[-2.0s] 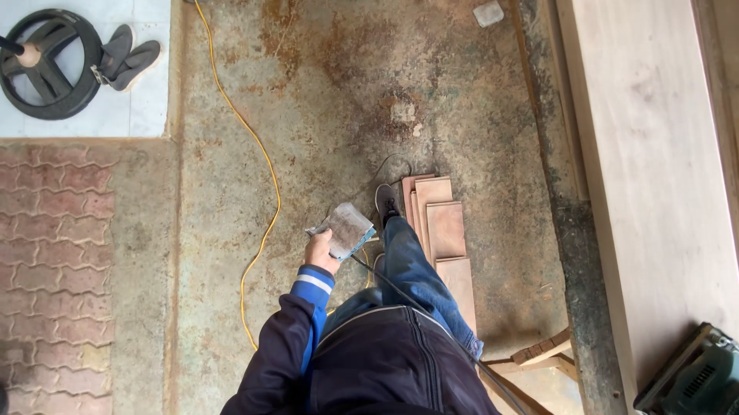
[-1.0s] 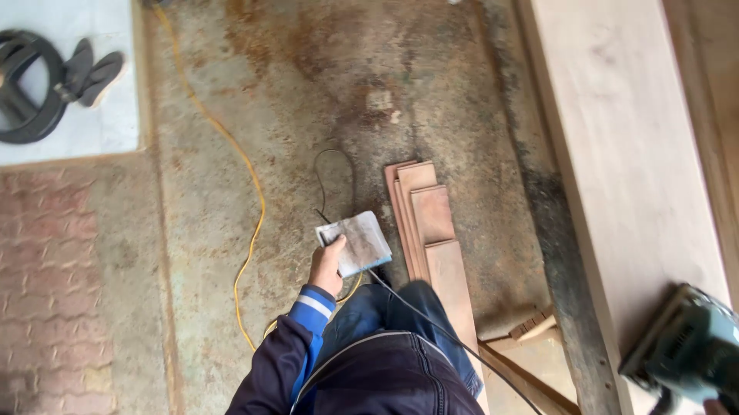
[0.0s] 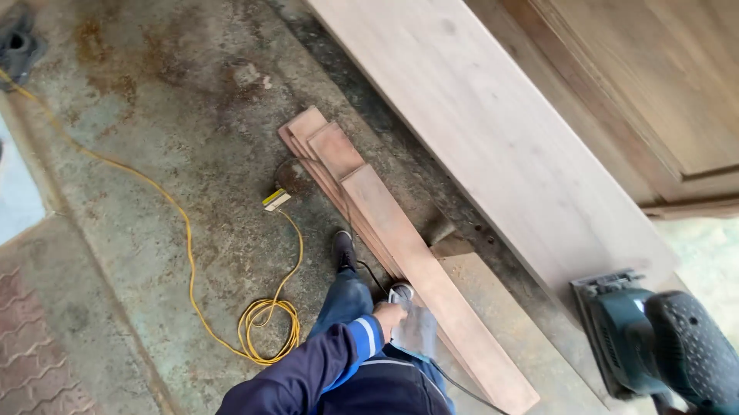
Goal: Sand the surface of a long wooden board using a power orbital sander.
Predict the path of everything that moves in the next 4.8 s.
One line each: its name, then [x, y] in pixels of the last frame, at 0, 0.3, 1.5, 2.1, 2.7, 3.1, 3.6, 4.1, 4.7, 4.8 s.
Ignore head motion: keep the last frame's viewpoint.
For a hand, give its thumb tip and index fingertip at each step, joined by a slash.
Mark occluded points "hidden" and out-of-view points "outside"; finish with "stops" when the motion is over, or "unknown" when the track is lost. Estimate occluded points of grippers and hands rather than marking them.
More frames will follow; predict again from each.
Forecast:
teal orbital sander: [582, 261] [608, 306] [547, 225] [461, 145] [398, 53] [362, 25] [433, 93] [517, 189] [575, 267] [576, 273]
folded grey sandpaper: [415, 330] [394, 227] [627, 199] [521, 98] outside outside [481, 36] [586, 153] [669, 261] [670, 270]
left hand: [403, 314]/[403, 311] [386, 231]/[386, 243] [602, 192]/[616, 177] [503, 96]/[514, 66] outside outside [462, 34]/[474, 4] [567, 146]/[588, 124] [646, 245]/[648, 234] [650, 254]/[650, 245]

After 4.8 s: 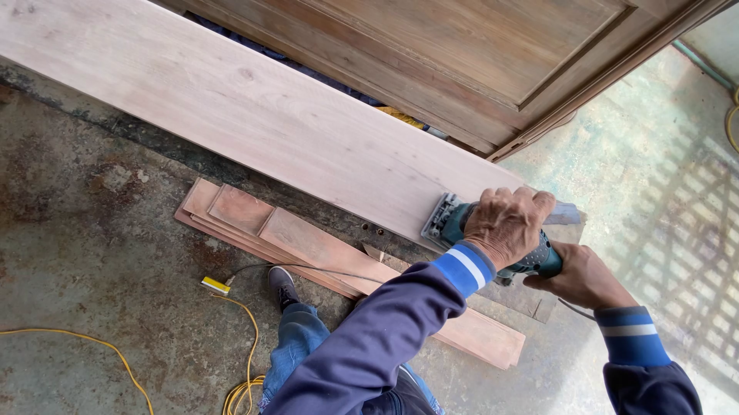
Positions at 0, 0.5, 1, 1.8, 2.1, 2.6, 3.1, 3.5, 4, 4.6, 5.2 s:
teal orbital sander: [497, 244] [466, 233] [394, 203] [254, 127] [306, 134] [454, 177] [530, 204] [469, 161] [333, 85] [359, 85] [512, 151]
folded grey sandpaper: [561, 214] [519, 200] [428, 159] [262, 66] [322, 71] [508, 126] [598, 164] [518, 106] [353, 16] [382, 12] [589, 99]
left hand: [540, 207]/[538, 198] [499, 199]/[499, 185] [409, 162]/[411, 145] [251, 70]/[242, 44] [310, 75]/[303, 51] [485, 123]/[488, 115] [574, 156]/[574, 150] [498, 103]/[498, 97] [338, 12]/[334, 5] [368, 12]/outside [565, 92]/[567, 84]
right hand: [525, 284]/[532, 267] [498, 269]/[506, 253] [426, 237]/[430, 216] [286, 159]/[293, 138] [335, 165]/[343, 145] [485, 212]/[493, 194] [558, 241]/[567, 226] [502, 192]/[513, 179] [365, 112]/[372, 100] [387, 112]/[394, 99] [548, 194]/[559, 183]

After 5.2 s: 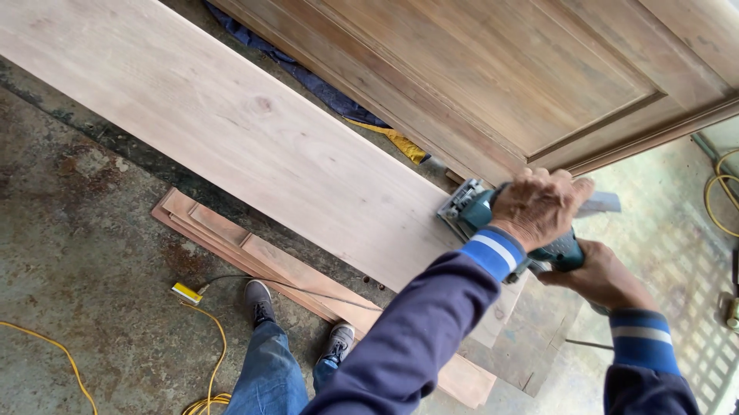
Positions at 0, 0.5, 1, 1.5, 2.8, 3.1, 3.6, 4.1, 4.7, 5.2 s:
teal orbital sander: [514, 231] [529, 244] [431, 191] [282, 119] [473, 244] [513, 272] [436, 226] [280, 143] [150, 84] [261, 147]
folded grey sandpaper: [599, 204] [612, 218] [484, 141] [304, 44] [545, 216] [592, 268] [493, 189] [303, 78] [145, 0] [277, 80]
left hand: [577, 191]/[579, 183] [588, 209]/[591, 203] [465, 135]/[467, 128] [285, 35]/[284, 22] [531, 203]/[533, 194] [576, 254]/[577, 247] [472, 177]/[479, 168] [287, 71]/[285, 58] outside [264, 80]/[255, 60]
right hand: [542, 278]/[553, 266] [559, 284]/[568, 272] [455, 223]/[468, 214] [309, 150]/[321, 134] [498, 287]/[511, 275] [543, 319]/[555, 302] [463, 261]/[475, 251] [316, 175]/[329, 164] [183, 120]/[199, 99] [298, 183]/[311, 170]

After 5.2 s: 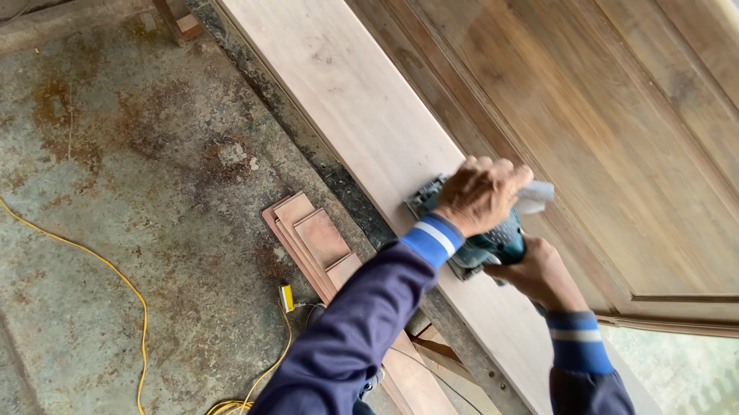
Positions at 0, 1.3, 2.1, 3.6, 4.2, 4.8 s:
teal orbital sander: [473, 231] [387, 179] [460, 252] [573, 376] [433, 216] [444, 227]
folded grey sandpaper: [533, 196] [430, 128] [515, 209] [663, 380] [479, 169] [495, 182]
left hand: [519, 189]/[521, 173] [419, 122]/[416, 108] [500, 203]/[504, 185] [643, 367]/[642, 356] [465, 166]/[462, 152] [481, 175]/[477, 161]
right hand: [488, 269]/[498, 260] [396, 211]/[406, 203] [474, 286]/[485, 276] outside/[601, 404] [445, 248]/[459, 236] [455, 262]/[466, 246]

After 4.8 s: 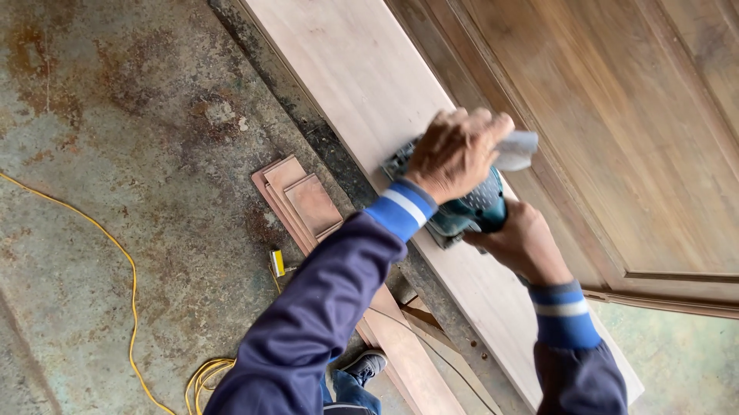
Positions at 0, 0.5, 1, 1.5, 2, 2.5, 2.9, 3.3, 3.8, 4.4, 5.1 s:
teal orbital sander: [456, 198] [538, 317] [472, 192] [456, 150] [541, 223] [460, 110] [506, 175] [578, 277] [647, 387] [629, 360] [509, 193]
folded grey sandpaper: [515, 150] [634, 322] [539, 150] [517, 89] [638, 193] [512, 42] [571, 125] [661, 251] outside [734, 363] [580, 147]
left hand: [500, 141]/[498, 125] [614, 304]/[609, 294] [527, 139]/[521, 129] [502, 82]/[502, 61] [616, 177]/[607, 173] [501, 41]/[500, 17] [556, 120]/[561, 98] [644, 243]/[649, 229] outside/[738, 371] [714, 349]/[715, 340] [567, 141]/[565, 125]
right hand: [466, 235]/[478, 220] [549, 364]/[566, 356] [487, 234]/[497, 227] [468, 190]/[481, 176] [560, 273]/[574, 269] [473, 151]/[483, 129] [517, 213]/[525, 199] [586, 316]/[594, 308] outside [633, 398]/[648, 395] [526, 230]/[537, 217]

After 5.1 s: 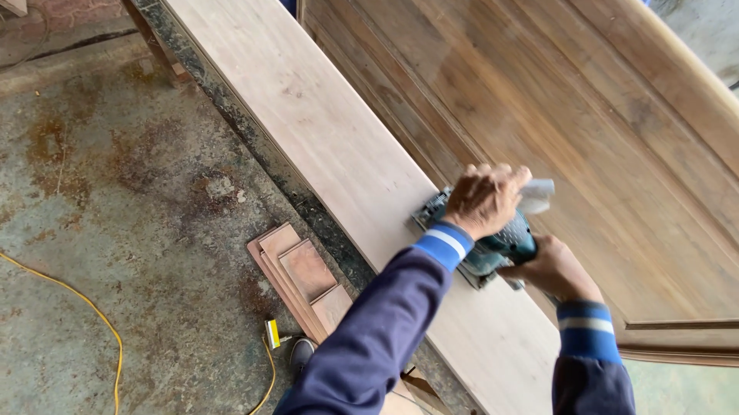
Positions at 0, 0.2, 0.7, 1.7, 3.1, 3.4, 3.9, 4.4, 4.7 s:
teal orbital sander: [483, 239] [439, 197] [457, 236] outside [413, 228] [452, 258] [573, 393] outside outside
folded grey sandpaper: [535, 195] [477, 146] [501, 189] outside [453, 174] [505, 213] [673, 387] outside outside
left hand: [523, 190]/[519, 177] [466, 146]/[463, 131] [488, 186]/[487, 170] outside [440, 172]/[437, 154] [490, 211]/[490, 193] [643, 366]/[655, 349] outside outside
right hand: [503, 272]/[513, 261] [455, 233]/[463, 216] [472, 271]/[480, 258] outside [427, 261]/[439, 243] [464, 295]/[477, 284] outside outside outside

